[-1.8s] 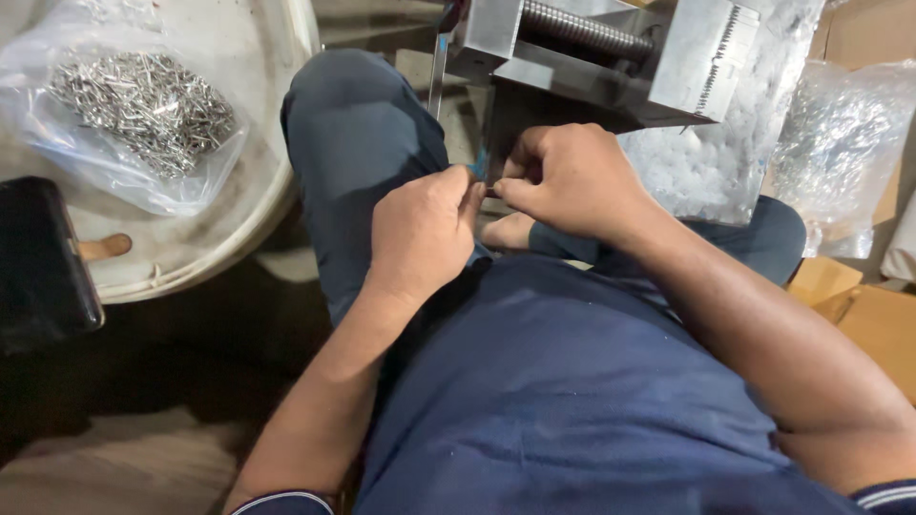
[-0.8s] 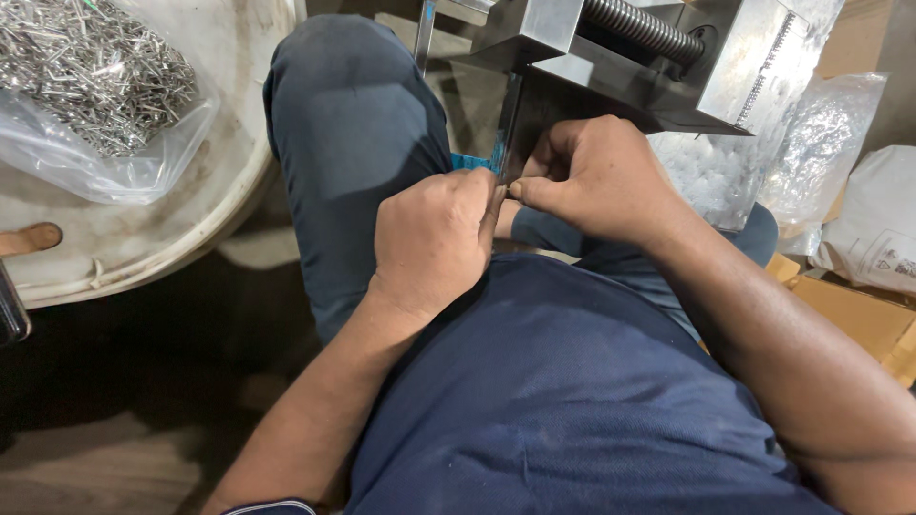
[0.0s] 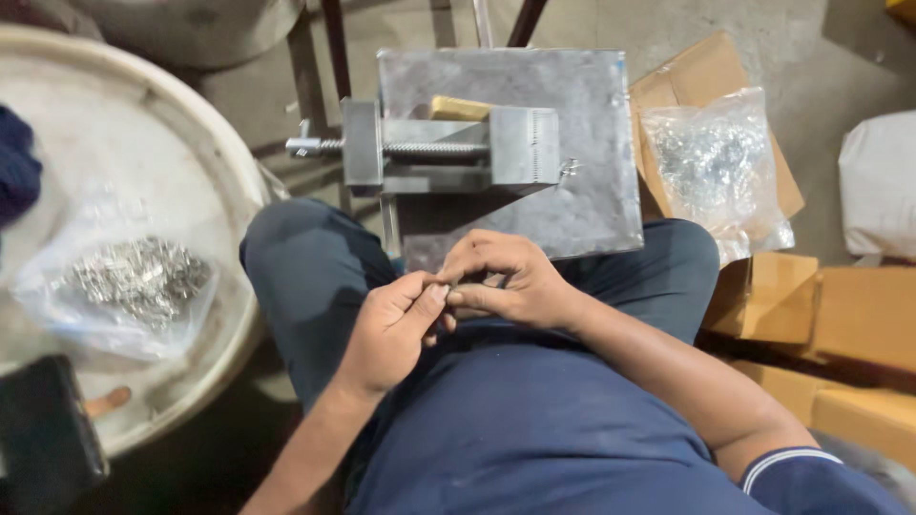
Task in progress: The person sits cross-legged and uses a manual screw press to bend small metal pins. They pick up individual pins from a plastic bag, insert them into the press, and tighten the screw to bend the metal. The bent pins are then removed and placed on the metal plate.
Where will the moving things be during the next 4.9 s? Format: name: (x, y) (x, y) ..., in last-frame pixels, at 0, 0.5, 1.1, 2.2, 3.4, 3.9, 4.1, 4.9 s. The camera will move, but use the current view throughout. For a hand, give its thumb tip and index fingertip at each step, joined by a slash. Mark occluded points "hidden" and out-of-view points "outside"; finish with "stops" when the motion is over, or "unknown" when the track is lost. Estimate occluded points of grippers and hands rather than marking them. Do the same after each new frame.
small metal pin: (445, 289) (534, 260) (533, 253) (517, 189) stops
left hand: (436, 282)/(453, 297) (532, 267)/(514, 266) (520, 242)/(519, 267) (516, 198)/(493, 234) (511, 195)/(487, 230) (509, 194)/(485, 237) stops
right hand: (457, 300)/(445, 279) (543, 270)/(535, 256) (541, 260)/(543, 249) (526, 186)/(529, 182) (534, 197)/(525, 177) (521, 196)/(515, 175) (517, 193)/(513, 178) (539, 200)/(536, 171)

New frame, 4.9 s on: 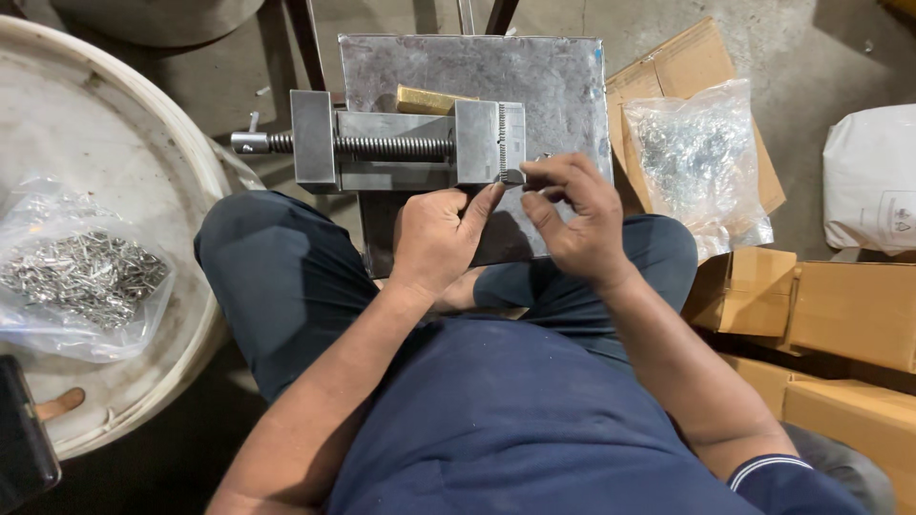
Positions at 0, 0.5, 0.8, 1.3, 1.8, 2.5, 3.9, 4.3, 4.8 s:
steel screw vise: (406, 146) (406, 146) (408, 153) (407, 146) (399, 148) (407, 149) (398, 175) (407, 165) (433, 158)
brass bar: (431, 102) (431, 102) (431, 102) (431, 102) (431, 102) (431, 102) (431, 102) (442, 76) (455, 46)
left hand: (500, 190)/(465, 230) (234, 154)/(277, 176) (246, 125)/(279, 137) (263, 125)/(273, 117) (252, 59)/(258, 103) (271, 72)/(264, 117) (249, 106)/(245, 139) (251, 107)/(252, 133) (283, 99)/(264, 111)
right hand: (529, 195)/(527, 165) (544, 239)/(546, 226) (540, 245)/(543, 227) (537, 245)/(540, 228) (466, 213)/(518, 60) (433, 226)/(470, 59) (426, 224)/(424, 109) (403, 122)/(388, 107) (438, 76)/(459, 45)

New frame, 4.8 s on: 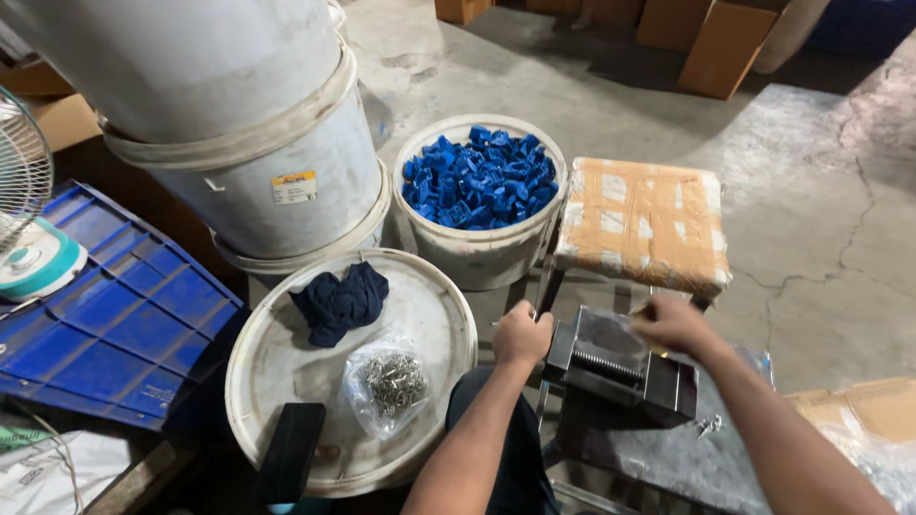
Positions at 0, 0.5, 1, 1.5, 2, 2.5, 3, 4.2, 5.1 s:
steel screw vise: (618, 372) (604, 362) (599, 358) stops
brass bar: (643, 318) (756, 372) (685, 344) hidden hidden hidden hidden hidden hidden
left hand: (546, 315)/(532, 319) (640, 407)/(640, 336) (625, 396)/(635, 354) (623, 400)/(636, 357) (624, 401)/(636, 355) (623, 395)/(634, 353) (625, 394)/(634, 353) (629, 399)/(636, 351) (625, 403)/(634, 355)
right hand: (628, 331)/(645, 319) (799, 337)/(778, 347) (719, 306)/(705, 330) (710, 306)/(696, 336) (684, 316)/(679, 343) (691, 333)/(688, 365) (696, 354)/(688, 379) (695, 344)/(688, 368) (677, 337)/(678, 362)

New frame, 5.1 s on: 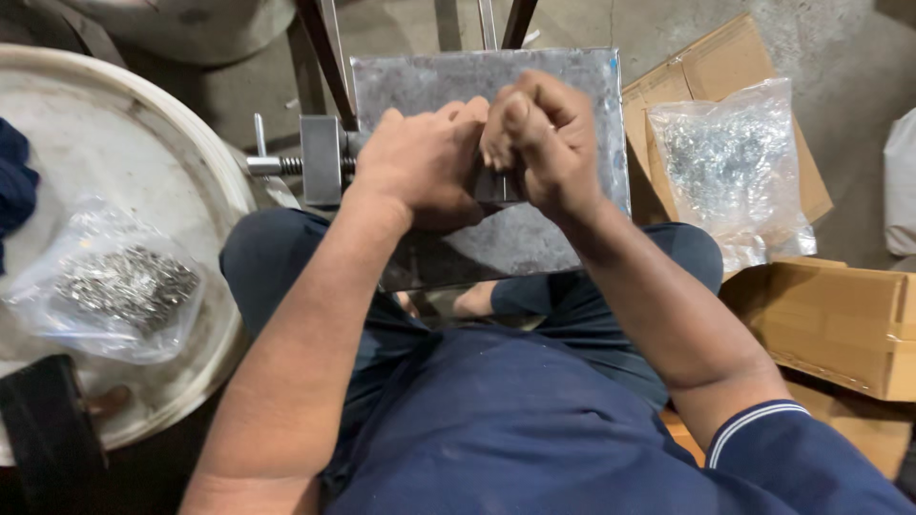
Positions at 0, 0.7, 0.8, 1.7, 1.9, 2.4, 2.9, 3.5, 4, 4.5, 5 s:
steel screw vise: (415, 163) (409, 165) (412, 166) (421, 161) (439, 153) (408, 154) (419, 158) (431, 155) (434, 160) (386, 159) (369, 153)
bunch of metal pins: (512, 157) (512, 157) (512, 157) (512, 157) (512, 157) (512, 157) (512, 157) (512, 157) (512, 157) (481, 188) (454, 217)
left hand: (471, 207)/(471, 129) (467, 210)/(468, 130) (463, 211)/(473, 125) outside (303, 28)/(311, 23) (319, 257)/(342, 247) (301, 202)/(228, 177) (284, 189)/(213, 125) (295, 210)/(294, 203) (416, 170)/(498, 191) (403, 158)/(498, 186)
right hand: (524, 98)/(530, 138) (516, 75)/(516, 122) (522, 51)/(514, 99) (455, 215)/(485, 80) (457, 215)/(494, 76) (499, 222)/(551, 67) (500, 210)/(513, 91) (508, 207)/(524, 95) (509, 202)/(521, 93) (491, 217)/(496, 106) (483, 252)/(492, 137)

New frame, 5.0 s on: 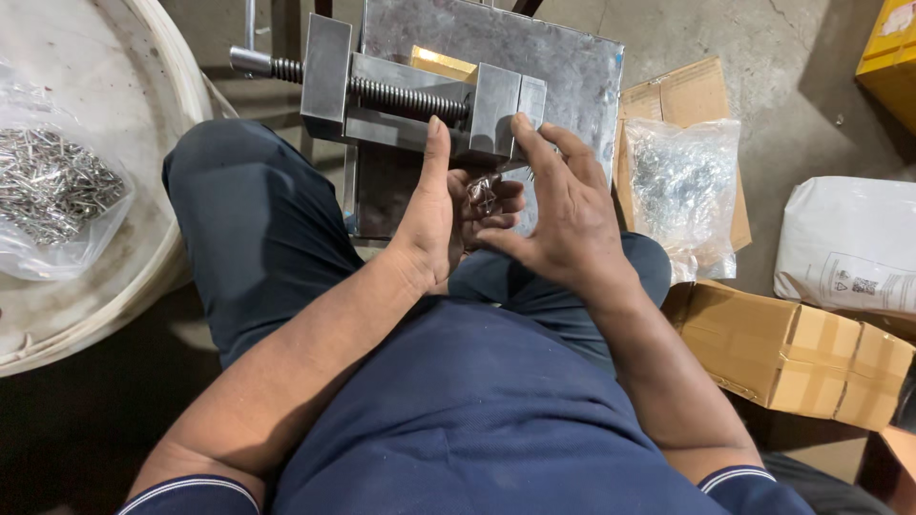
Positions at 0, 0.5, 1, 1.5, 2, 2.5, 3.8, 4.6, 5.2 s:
steel screw vise: (422, 103) (466, 117) (466, 117) (466, 117) (466, 117) (466, 117) (466, 117) (466, 117) (494, 142)
bunch of metal pins: (482, 195) (484, 200) (485, 206) (480, 214) (268, 203) hidden hidden hidden hidden
small metal pin: hidden hidden hidden hidden hidden hidden (575, 167) (526, 229) (575, 223)
left hand: (426, 123)/(511, 175) (481, 170)/(509, 187) (489, 182)/(501, 188) (487, 191)/(495, 203) (254, 178)/(280, 180) (13, 142)/(27, 152) (292, 194)/(292, 202) (528, 240)/(537, 235) (333, 82)/(339, 63)
right hand: (486, 239)/(526, 121) (522, 272)/(570, 174) (551, 243)/(562, 190) (545, 238)/(551, 196) (563, 226)/(569, 201) (577, 208)/(583, 187) (587, 173)/(593, 160) (539, 233)/(540, 231) (600, 231)/(601, 225)

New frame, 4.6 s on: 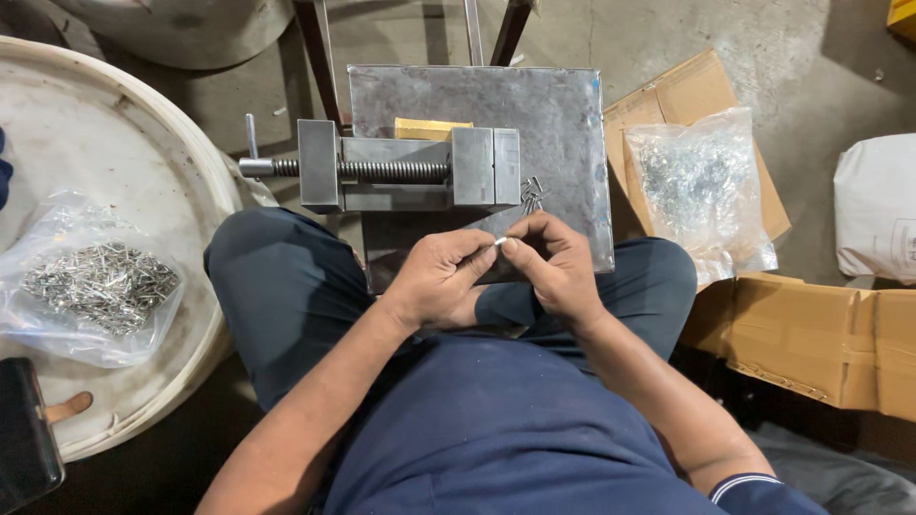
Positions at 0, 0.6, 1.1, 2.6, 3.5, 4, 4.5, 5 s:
steel screw vise: (408, 170) (440, 172) (441, 162) (417, 163) stops
small metal pin: (499, 242) (553, 228) (542, 224) (543, 220) (509, 143) stops
small metal pin: hidden hidden hidden hidden hidden hidden (558, 194) (539, 228)
left hand: (493, 254)/(502, 247) (289, 150)/(293, 132) (276, 182)/(279, 166) (282, 172)/(264, 136) (234, 173)/(209, 158) (388, 236)/(380, 218) (541, 323)/(532, 306) (533, 233)/(535, 225)
right hand: (506, 245)/(508, 242) (570, 232)/(572, 226) (561, 231)/(564, 224) (557, 223)/(561, 216) (539, 157)/(538, 138) (588, 187)/(588, 176) (557, 206)/(566, 198) (559, 219)/(556, 230)

